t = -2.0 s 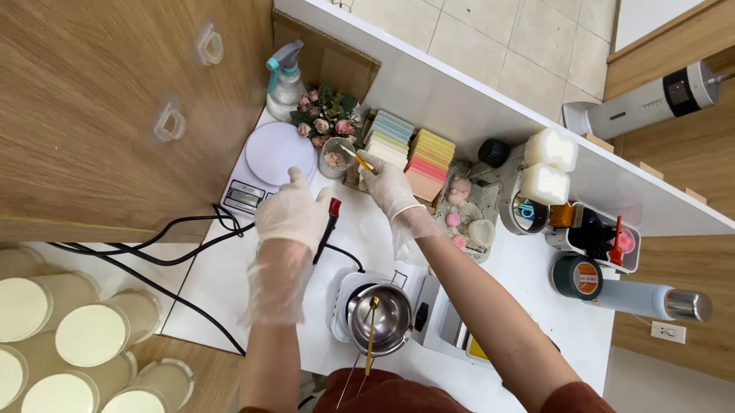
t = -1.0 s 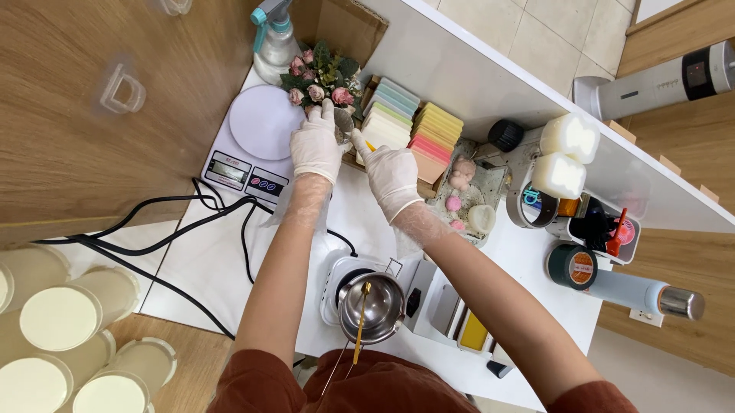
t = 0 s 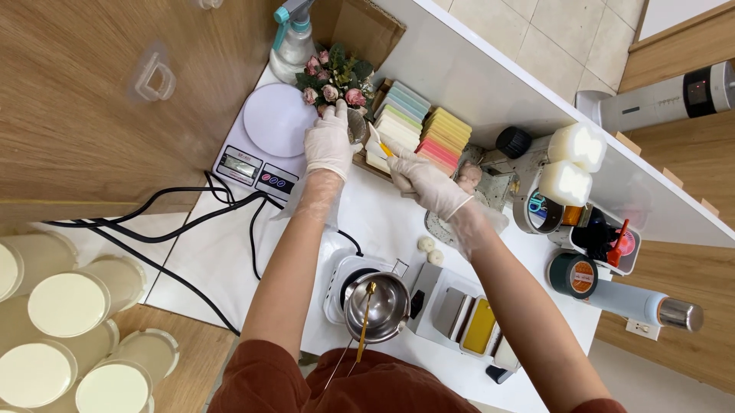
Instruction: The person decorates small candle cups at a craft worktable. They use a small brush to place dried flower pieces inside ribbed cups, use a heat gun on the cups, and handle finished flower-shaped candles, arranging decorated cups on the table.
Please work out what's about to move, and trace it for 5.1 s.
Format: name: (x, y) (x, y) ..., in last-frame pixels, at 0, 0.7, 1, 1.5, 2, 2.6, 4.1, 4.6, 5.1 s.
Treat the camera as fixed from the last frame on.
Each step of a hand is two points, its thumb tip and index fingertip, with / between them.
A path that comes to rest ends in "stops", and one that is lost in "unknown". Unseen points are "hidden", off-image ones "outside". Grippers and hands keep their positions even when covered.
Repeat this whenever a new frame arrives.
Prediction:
small yellow-handled spatula: (382, 146) (368, 126) (380, 144) (390, 152) (493, 188) (658, 380) hidden (612, 313) (620, 385)
left hand: (358, 148)/(338, 101) (360, 149)/(341, 101) (362, 149)/(343, 101) (359, 150)/(339, 102) (363, 156)/(346, 108) (449, 222)/(433, 194) unknown
right hand: (388, 163)/(378, 139) (385, 148)/(372, 117) (394, 160)/(368, 125) (405, 169)/(380, 136) (500, 211)/(473, 196) outside unknown

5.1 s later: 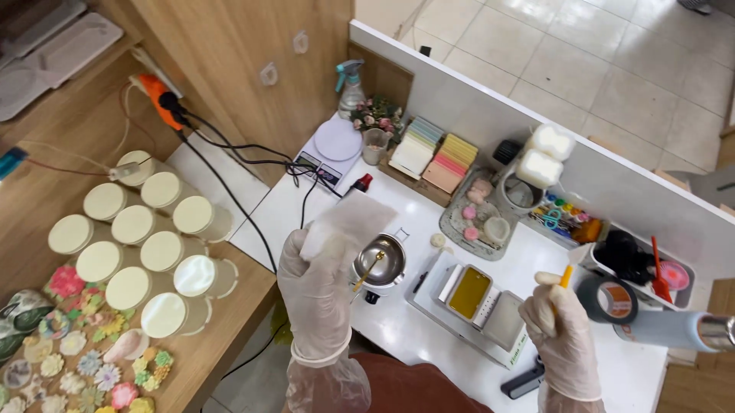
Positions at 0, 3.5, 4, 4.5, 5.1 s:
small yellow-handled spatula: (567, 274) (577, 312) (574, 312) (577, 318) (568, 290)
white paper tissue: (350, 224) hidden hidden (642, 412) (505, 250)
right hand: (565, 286)/(541, 276) (563, 323)/(542, 312) (563, 323)/(542, 311) (565, 330)/(543, 315) (565, 301)/(532, 290)

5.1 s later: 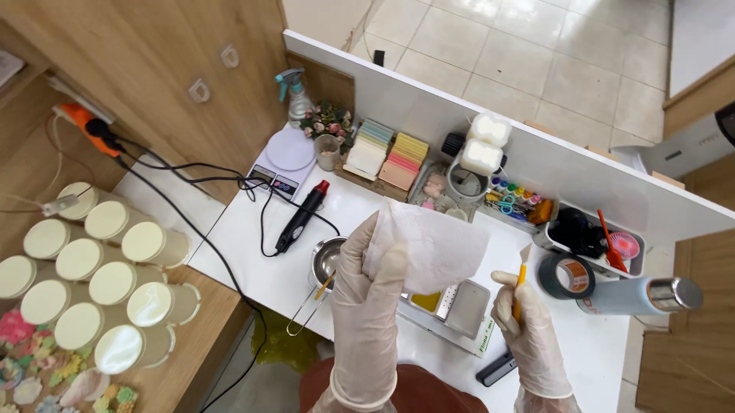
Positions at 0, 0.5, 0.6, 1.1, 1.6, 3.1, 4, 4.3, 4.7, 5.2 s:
small yellow-handled spatula: (523, 273) (438, 194) (425, 189) (347, 187) (324, 208) (193, 119) (77, 54) (21, 33) outside (32, 22)
white paper tissue: (427, 247) (365, 223) (337, 213) (289, 209) (254, 227) (70, 123) outside outside outside outside
left hand: (392, 255)/(385, 220) (353, 250)/(318, 215) (341, 244)/(287, 205) (291, 221)/(304, 224) (248, 213)/(263, 213) (47, 121)/(40, 104) outside outside outside outside
right hand: (521, 284)/(491, 277) (411, 217)/(410, 202) (401, 213)/(397, 205) (326, 214)/(325, 193) (302, 229)/(287, 220) (161, 145)/(168, 143) (60, 74)/(65, 79) outside/(10, 46) outside (13, 40)/(58, 16)

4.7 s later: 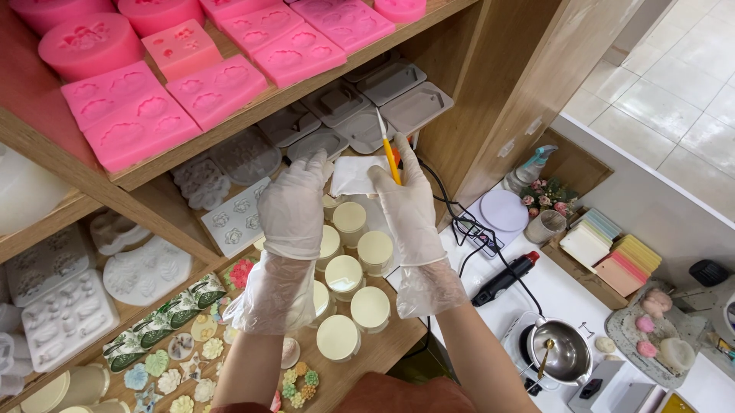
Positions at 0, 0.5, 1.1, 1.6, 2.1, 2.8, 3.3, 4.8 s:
small yellow-handled spatula: (388, 150) (434, 173) (614, 408) outside outside outside outside outside
white paper tissue: (358, 176) (374, 181) hidden hidden hidden hidden hidden hidden
left hand: (324, 173)/(319, 153) (356, 189)/(333, 161) outside outside outside outside outside outside
right hand: (372, 169)/(394, 136) (425, 193)/(446, 164) outside/(589, 393) outside outside outside outside outside

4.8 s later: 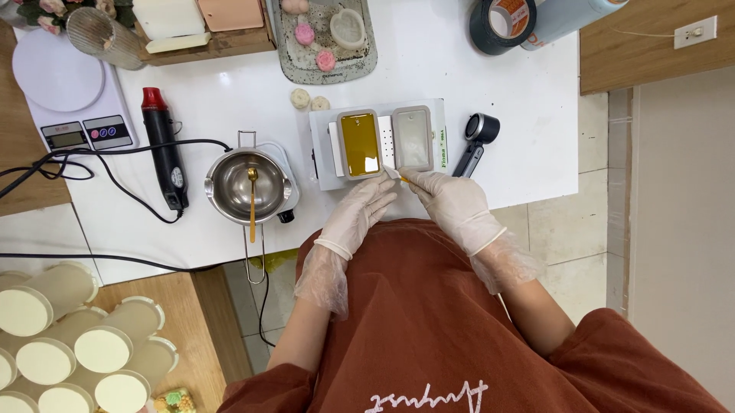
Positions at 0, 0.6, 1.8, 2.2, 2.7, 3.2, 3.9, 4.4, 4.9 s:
small yellow-handled spatula: (401, 177) (396, 178) (393, 190) (397, 191) (392, 193) (372, 199) (184, 82) (125, 19) (125, 4)
left hand: (371, 182)/(386, 175) (369, 179)/(383, 172) (370, 194)/(382, 179) (369, 192)/(381, 181) (366, 190)/(376, 180) (350, 203)/(361, 191) (108, 157)/(96, 147) (142, 33)/(47, 10) (136, 24)/(61, 4)
right hand: (413, 189)/(405, 174) (410, 188)/(398, 171) (404, 199)/(397, 185) (407, 201)/(402, 188) (406, 203)/(396, 193) (384, 201)/(361, 203) (197, 91)/(186, 80) (136, 24)/(114, 6) (160, 5)/outside

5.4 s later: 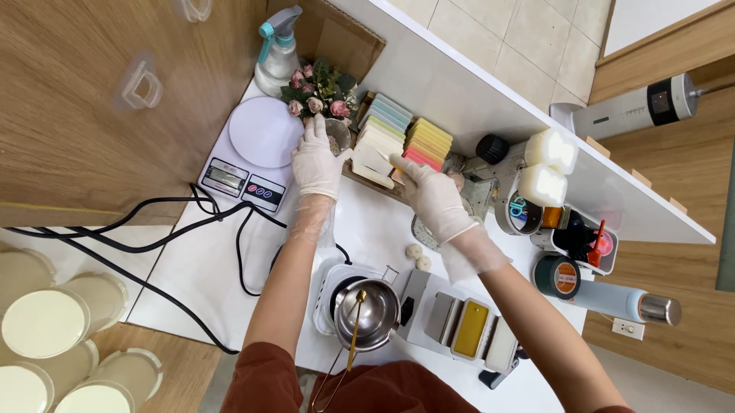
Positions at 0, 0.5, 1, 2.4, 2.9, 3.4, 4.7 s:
small yellow-handled spatula: (393, 165) (510, 288) (468, 396) (443, 372) (438, 374) (453, 392) (520, 310)
left hand: (351, 153)/(316, 113) (369, 187)/(339, 149) (416, 365)/(406, 319) (417, 380)/(415, 330) (417, 380)/(415, 330) (414, 384)/(412, 334) (389, 303)/(359, 265)
right hand: (406, 173)/(395, 154) (522, 309)/(507, 289) outside/(469, 390) (442, 402)/(449, 372) (438, 404)/(445, 371) outside/(454, 384) (528, 334)/(531, 306)

